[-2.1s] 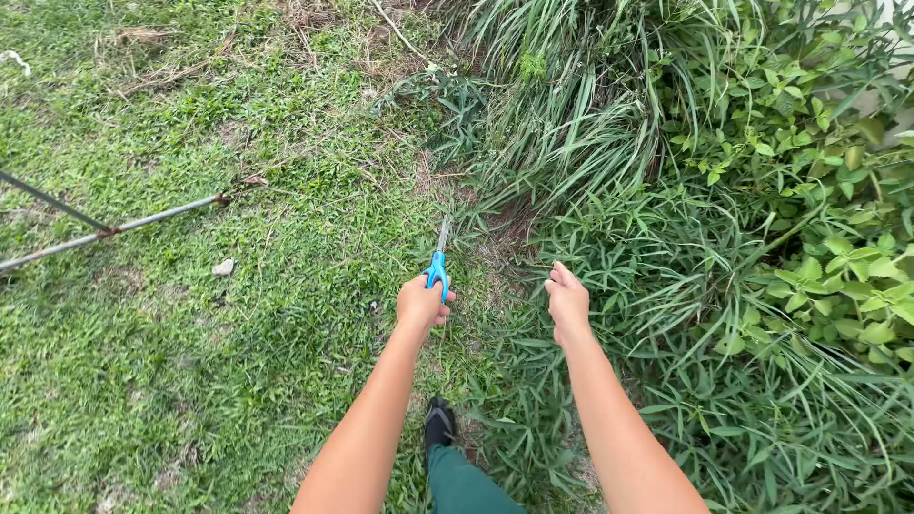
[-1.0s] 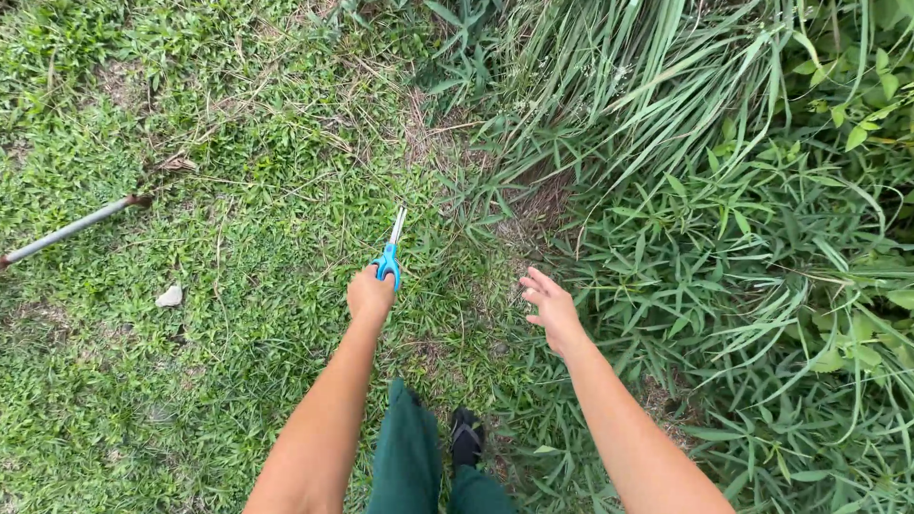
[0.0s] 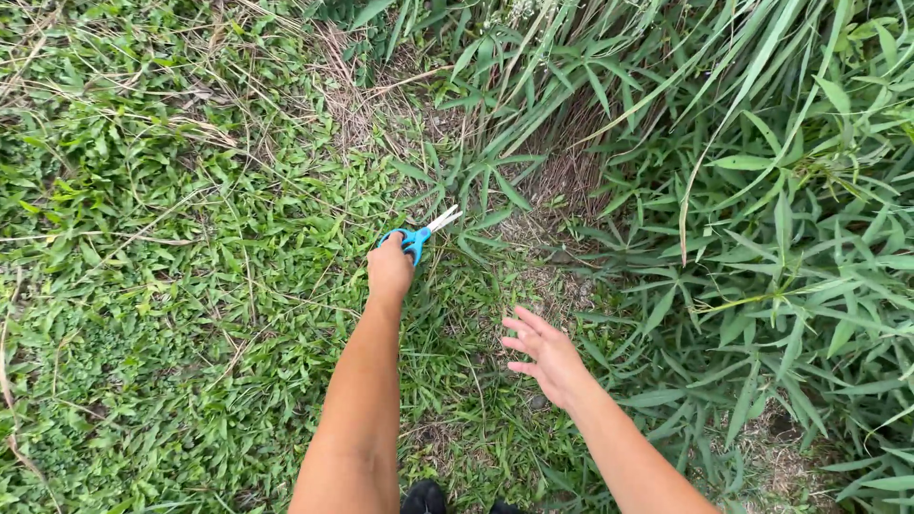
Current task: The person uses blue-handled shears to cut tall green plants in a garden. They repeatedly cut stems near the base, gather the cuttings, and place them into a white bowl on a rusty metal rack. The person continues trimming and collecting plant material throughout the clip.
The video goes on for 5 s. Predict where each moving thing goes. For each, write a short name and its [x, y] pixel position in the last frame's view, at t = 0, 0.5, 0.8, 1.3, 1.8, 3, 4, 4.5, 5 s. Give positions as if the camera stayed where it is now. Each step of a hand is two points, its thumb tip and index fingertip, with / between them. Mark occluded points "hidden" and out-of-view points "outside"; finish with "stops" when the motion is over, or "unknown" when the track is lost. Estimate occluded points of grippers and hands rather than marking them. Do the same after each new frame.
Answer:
blue-handled shears: [421, 236] [415, 240] [429, 231] [418, 183] [648, 161] [908, 80] outside [473, 46] outside
long curved leafy stem: [493, 221] [493, 221] [471, 258] [625, 261] [751, 340] [675, 309] [602, 132] outside outside
left hand: [409, 256]/[402, 240] [403, 271]/[394, 251] [419, 271]/[417, 250] [438, 214]/[426, 226] [687, 199]/[681, 219] [898, 171]/[845, 179] outside [472, 82]/[471, 103] [529, 34]/[531, 46]
right hand: [523, 331]/[518, 309] [514, 326]/[503, 309] [495, 262]/[466, 268] [678, 270]/[642, 256] [808, 305]/[745, 295] [893, 227]/[820, 255] [804, 7]/outside outside outside

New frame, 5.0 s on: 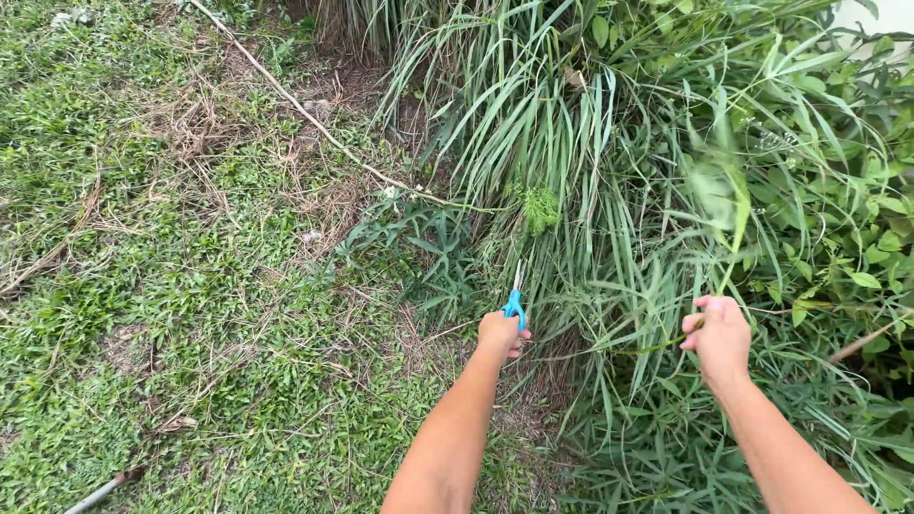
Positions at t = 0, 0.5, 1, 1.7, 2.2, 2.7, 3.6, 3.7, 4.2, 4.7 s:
blue-handled shears: [514, 298] [518, 293] [561, 288] [615, 305] [642, 325] [606, 320] [643, 347] [643, 346] [586, 314] [724, 351]
long curved leafy stem: [725, 271] [647, 262] [670, 275] [691, 287] [693, 289] [752, 286] [772, 289] [771, 293] [771, 297] [757, 340]
left hand: [521, 320]/[522, 323] [527, 314]/[526, 318] [578, 307]/[574, 315] [632, 327]/[611, 334] [652, 350]/[634, 349] [624, 339]/[615, 362] [658, 345]/[654, 390] [660, 348]/[651, 389] [611, 327]/[613, 347] [742, 381]/[714, 381]
right hand: [713, 297]/[696, 299] [652, 313]/[642, 322] [664, 314]/[651, 319] [653, 346]/[650, 340] [667, 349]/[659, 337] [705, 334]/[701, 319] [713, 325]/[710, 310] [712, 325]/[710, 311] [718, 342]/[715, 326] [715, 407]/[728, 393]

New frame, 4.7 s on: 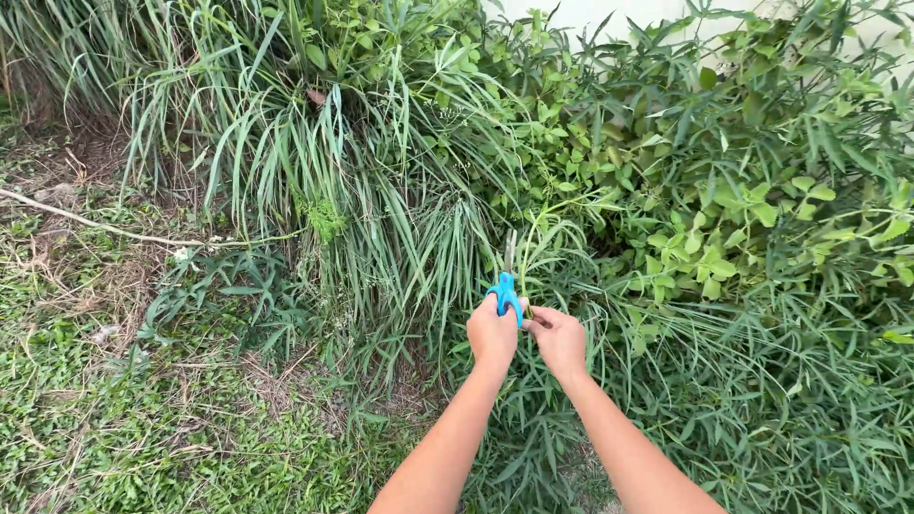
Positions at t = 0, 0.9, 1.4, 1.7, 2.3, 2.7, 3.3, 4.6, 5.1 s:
blue-handled shears: [506, 281] [625, 415] outside outside outside outside outside outside outside
long curved leafy stem: [526, 264] [633, 388] outside outside outside outside outside outside outside
left hand: [522, 297]/[510, 306] [641, 454]/[643, 456] outside outside outside outside outside outside outside
right hand: [525, 324]/[530, 310] outside/[680, 513] outside outside outside outside outside unknown

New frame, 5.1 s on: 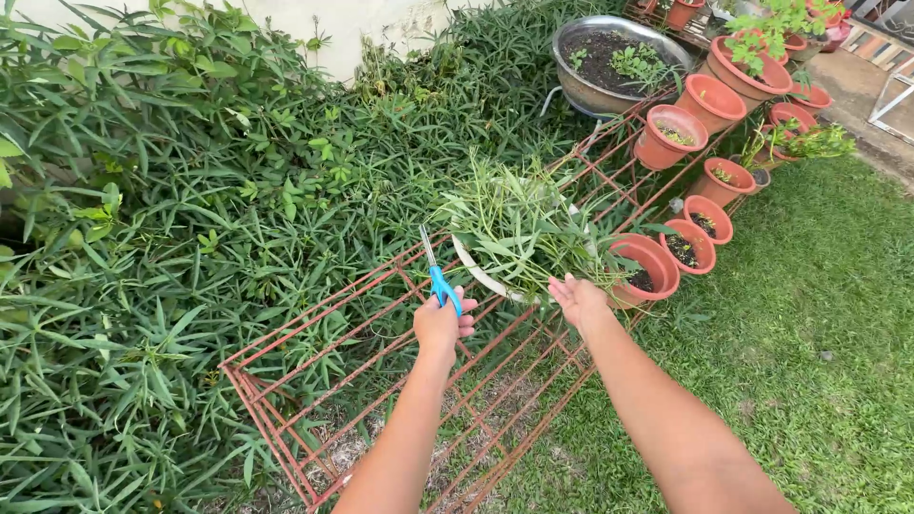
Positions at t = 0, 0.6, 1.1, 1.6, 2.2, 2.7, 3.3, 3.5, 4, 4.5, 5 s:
blue-handled shears: [436, 273] [386, 312] outside outside outside outside outside outside outside outside outside
left hand: [458, 289]/[463, 296] [410, 326]/[418, 331] outside outside outside outside outside outside outside outside outside
right hand: [566, 281]/[568, 277] [479, 271]/[478, 272] [190, 495]/[195, 489] outside outside outside outside outside outside outside outside

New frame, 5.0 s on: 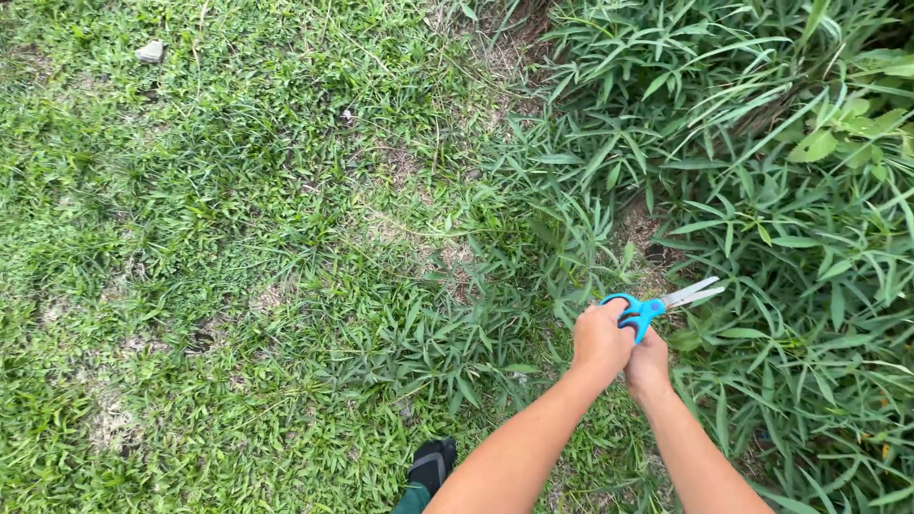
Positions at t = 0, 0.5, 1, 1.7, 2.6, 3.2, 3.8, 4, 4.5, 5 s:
blue-handled shears: [653, 308] [597, 285] [536, 292] [555, 284] [489, 258] [524, 241] [640, 303] [689, 380] outside outside
slender green stem with narrow leaves: [597, 283] [616, 294] [618, 298] [624, 300] [614, 279] [627, 280] [755, 401] [823, 503] outside outside
left hand: [627, 328]/[628, 313] [598, 306]/[580, 308] [547, 291]/[539, 331] [569, 293]/[551, 319] [506, 270]/[504, 284] [541, 257]/[547, 256] [679, 343]/[685, 338] [735, 432]/[737, 419] outside outside
right hand: [623, 329]/[618, 319] [622, 306]/[621, 305] [638, 302]/[629, 298] [629, 298]/[621, 296] [600, 278]/[592, 273] [616, 282]/[610, 270] [772, 427]/[771, 409] outside outside outside

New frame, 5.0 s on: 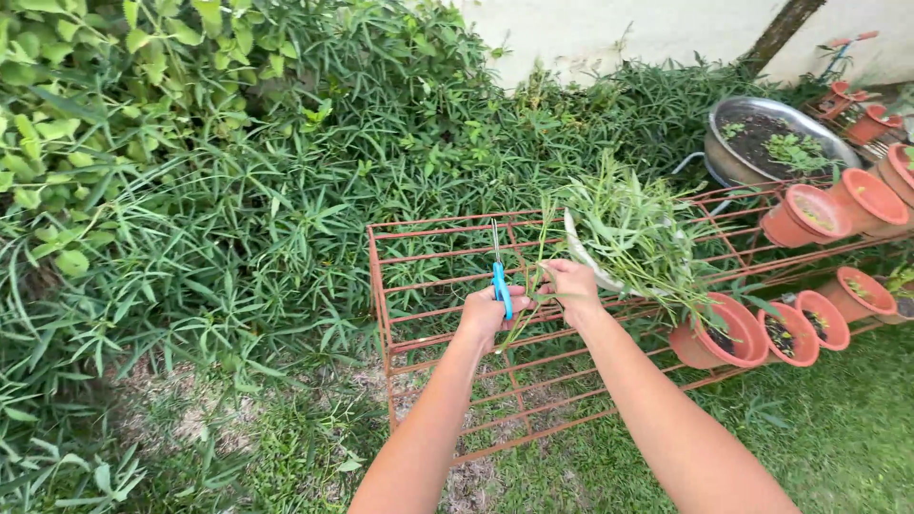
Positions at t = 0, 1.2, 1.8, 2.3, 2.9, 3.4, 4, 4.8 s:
blue-handled shears: [498, 271] [577, 209] [597, 197] [598, 216] [601, 204] [536, 222] [536, 231] [386, 292]
slender green stem with narrow leaves: [534, 278] [618, 235] hidden hidden hidden hidden hidden hidden
white bowl of green cuttings: [626, 243] [626, 243] [626, 243] [626, 243] [626, 243] [626, 243] [591, 239] [457, 266]
left hand: [525, 300]/[522, 292] [604, 230]/[595, 227] [618, 215]/[610, 213] [614, 231]/[596, 232] [608, 219]/[594, 217] [549, 235]/[535, 235] [543, 248]/[527, 241] [400, 308]/[383, 304]
right hand: [543, 268]/[537, 267] [638, 248]/[639, 244] [666, 229]/[691, 224] [626, 249]/[644, 227] [649, 229]/[661, 225] [677, 245]/[683, 247] [651, 257]/[644, 256] [523, 262]/[513, 259]

